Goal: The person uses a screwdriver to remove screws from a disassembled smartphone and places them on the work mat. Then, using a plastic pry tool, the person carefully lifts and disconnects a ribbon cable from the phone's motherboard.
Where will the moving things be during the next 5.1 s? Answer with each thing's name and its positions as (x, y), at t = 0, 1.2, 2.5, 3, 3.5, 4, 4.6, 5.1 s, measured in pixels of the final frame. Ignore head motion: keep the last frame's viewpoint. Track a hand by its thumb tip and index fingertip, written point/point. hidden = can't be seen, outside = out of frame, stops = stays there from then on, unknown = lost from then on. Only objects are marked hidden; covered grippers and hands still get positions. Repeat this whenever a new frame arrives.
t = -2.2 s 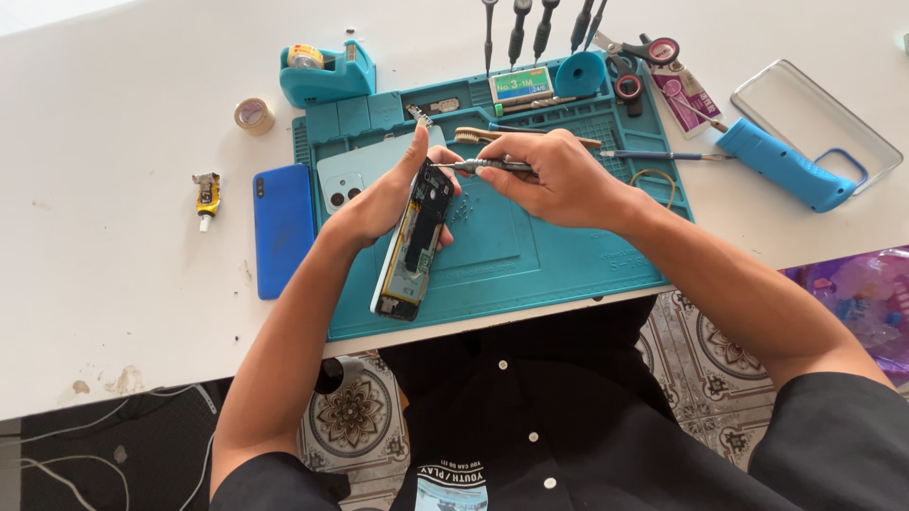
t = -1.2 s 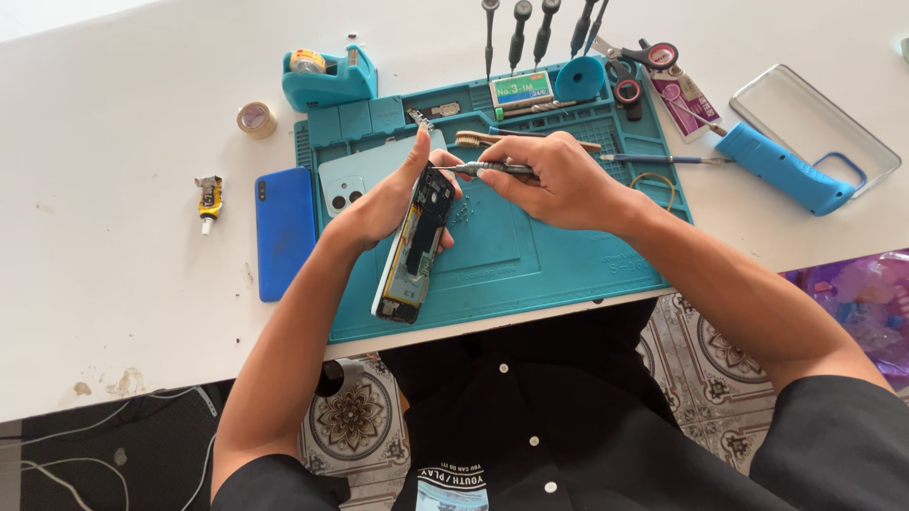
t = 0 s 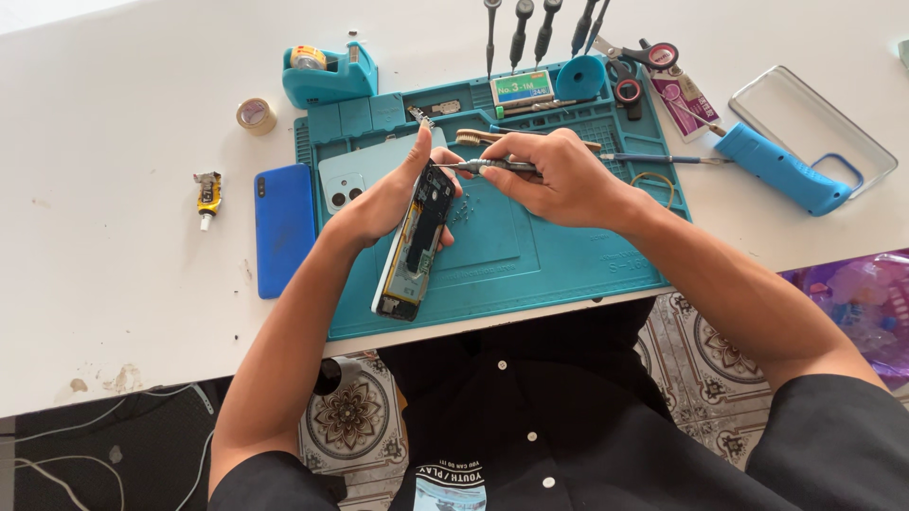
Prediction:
disassembled smartphone: (415, 241) (421, 250) (429, 289) (413, 248) (405, 222) (408, 225) stops
gray metal precision screwdriver: (500, 166) (493, 169) (490, 218) (511, 181) (492, 214) (491, 200) (493, 200) (497, 192)
left hand: (420, 125)/(467, 176) (422, 129)/(479, 185) (439, 158)/(496, 236) (409, 127)/(472, 186) (396, 110)/(441, 157) (409, 118)/(446, 160) (415, 117)/(449, 161) (418, 118)/(450, 160)
right hand: (490, 176)/(487, 160) (479, 188)/(487, 164) (490, 233)/(481, 207) (505, 203)/(499, 190) (500, 226)/(490, 211) (483, 219)/(502, 200) (486, 220)/(510, 204) (487, 215)/(514, 199)

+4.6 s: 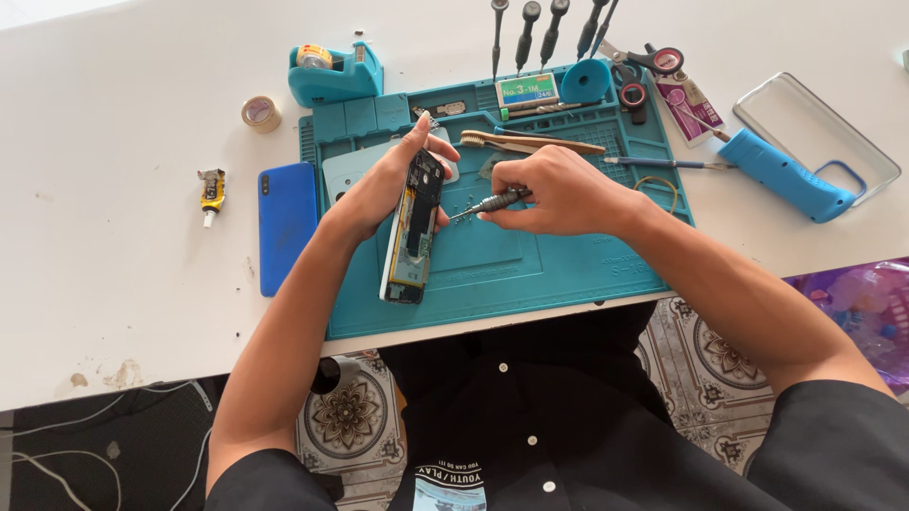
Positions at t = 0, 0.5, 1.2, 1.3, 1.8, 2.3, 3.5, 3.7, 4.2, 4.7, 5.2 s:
disassembled smartphone: (413, 226) (416, 226) (400, 210) (399, 205) (392, 186) (418, 180) (397, 190) (399, 192) (399, 193) (424, 179) (440, 172)
gray metal precision screwdriver: (496, 202) (498, 195) (531, 121) (531, 123) (534, 122) (547, 104) (478, 255) (479, 256) (482, 256) (491, 277) (491, 277)
wooden toothbrush: (533, 142) (533, 142) (533, 142) (533, 142) (533, 142) (533, 142) (533, 142) (533, 142) (533, 142) (522, 140) (498, 115)
left hand: (419, 117)/(452, 162) (422, 119)/(454, 161) (394, 122)/(452, 134) (385, 116)/(451, 128) (347, 102)/(417, 100) (394, 101)/(458, 96) (360, 135)/(441, 117) (346, 121)/(448, 116) (339, 104)/(448, 119) (369, 94)/(460, 98) (402, 57)/(487, 88)
right hand: (489, 222)/(512, 205) (489, 216)/(516, 201) (527, 130)/(538, 123) (528, 135)/(538, 125) (536, 132)/(543, 117) (553, 109)/(562, 96) (485, 282)/(479, 263) (487, 285)/(480, 262) (494, 255)/(514, 225) (549, 149)/(562, 136) (550, 111)/(562, 104)

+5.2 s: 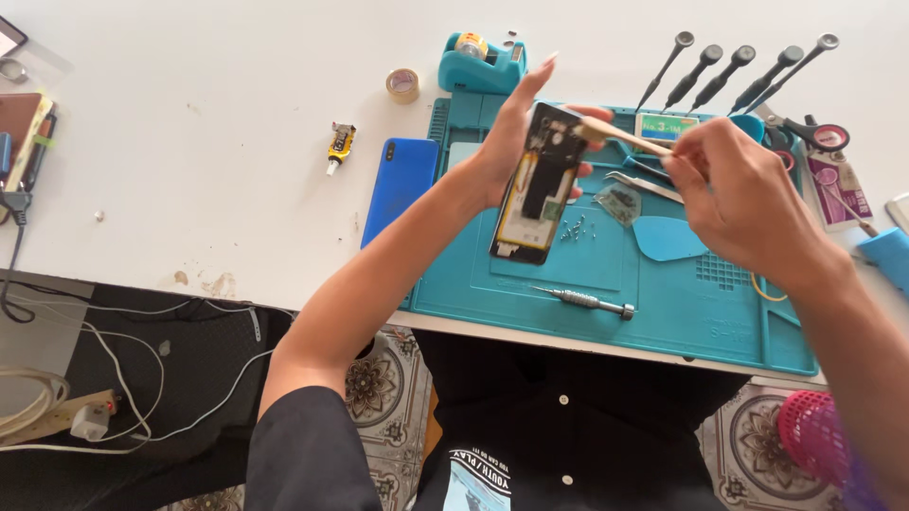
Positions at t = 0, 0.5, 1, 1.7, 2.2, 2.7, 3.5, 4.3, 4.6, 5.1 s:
disassembled smartphone: (540, 183) (536, 178) (517, 180) (508, 182) (506, 183) (507, 184) (516, 187) (523, 210) (522, 211) (531, 212)
wooden toothbrush: (655, 149) (577, 160) (587, 186) (597, 234) (588, 217) (589, 208) (622, 155) (633, 164) (624, 171) (637, 167)
left hand: (543, 65)/(612, 116) (517, 60)/(598, 107) (500, 64)/(573, 112) (509, 77)/(563, 114) (507, 76)/(562, 115) (511, 79)/(563, 117) (512, 102)/(567, 123) (541, 117)/(588, 154) (547, 118)/(585, 150) (555, 107)/(608, 157)
right hand: (675, 156)/(690, 152) (585, 173)/(564, 152) (569, 199)/(544, 178) (572, 236)/(574, 231) (551, 223)/(566, 228) (556, 221)/(576, 226) (580, 162)/(598, 182) (584, 163)/(601, 189) (581, 168)/(600, 201) (609, 157)/(606, 179)

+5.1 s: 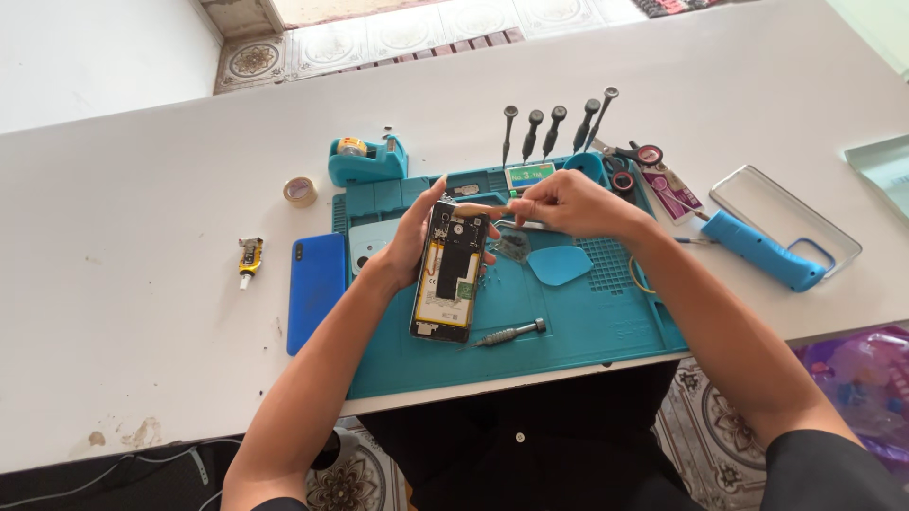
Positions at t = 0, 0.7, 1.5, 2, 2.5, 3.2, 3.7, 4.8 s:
wooden toothbrush: (508, 213) (495, 222) (494, 224) (486, 234) (492, 220) (486, 224) (485, 228) (491, 219)
left hand: (441, 179)/(502, 207) (447, 186)/(493, 216) (448, 190)/(490, 217) (443, 193)/(484, 218) (441, 186)/(485, 214) (440, 188)/(486, 215) (421, 176)/(489, 217) (424, 175)/(491, 214)
right hand: (501, 208)/(507, 226) (486, 224)/(502, 238) (477, 230)/(496, 243) (471, 235)/(494, 243) (477, 219)/(513, 236) (476, 224)/(502, 242) (475, 231)/(491, 248) (474, 224)/(521, 237)

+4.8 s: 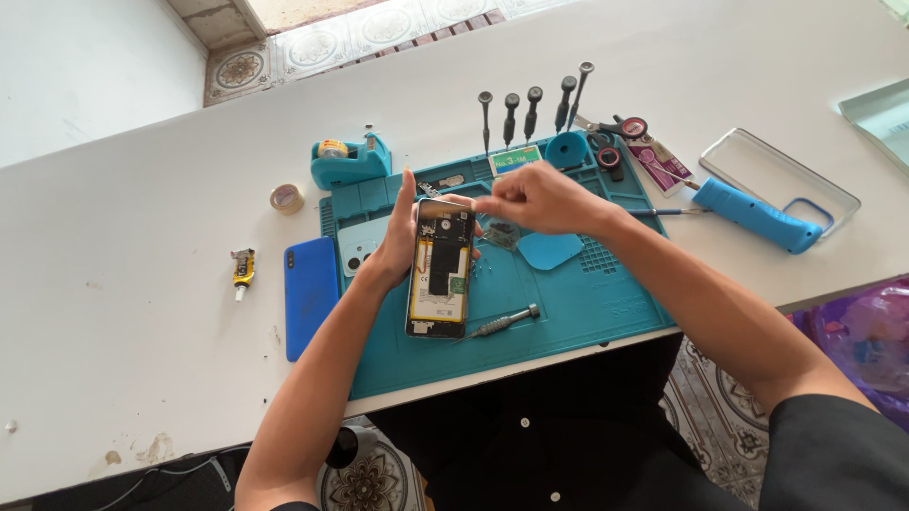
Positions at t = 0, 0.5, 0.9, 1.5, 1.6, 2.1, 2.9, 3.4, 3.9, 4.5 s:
right hand: (464, 214)/(513, 223) (466, 218)/(499, 230) (466, 216)/(494, 230) (465, 215)/(494, 231) (465, 216)/(495, 232) (468, 211)/(509, 227) (469, 207)/(510, 226) (468, 205)/(509, 222) (465, 216)/(504, 234) (463, 216)/(504, 234)

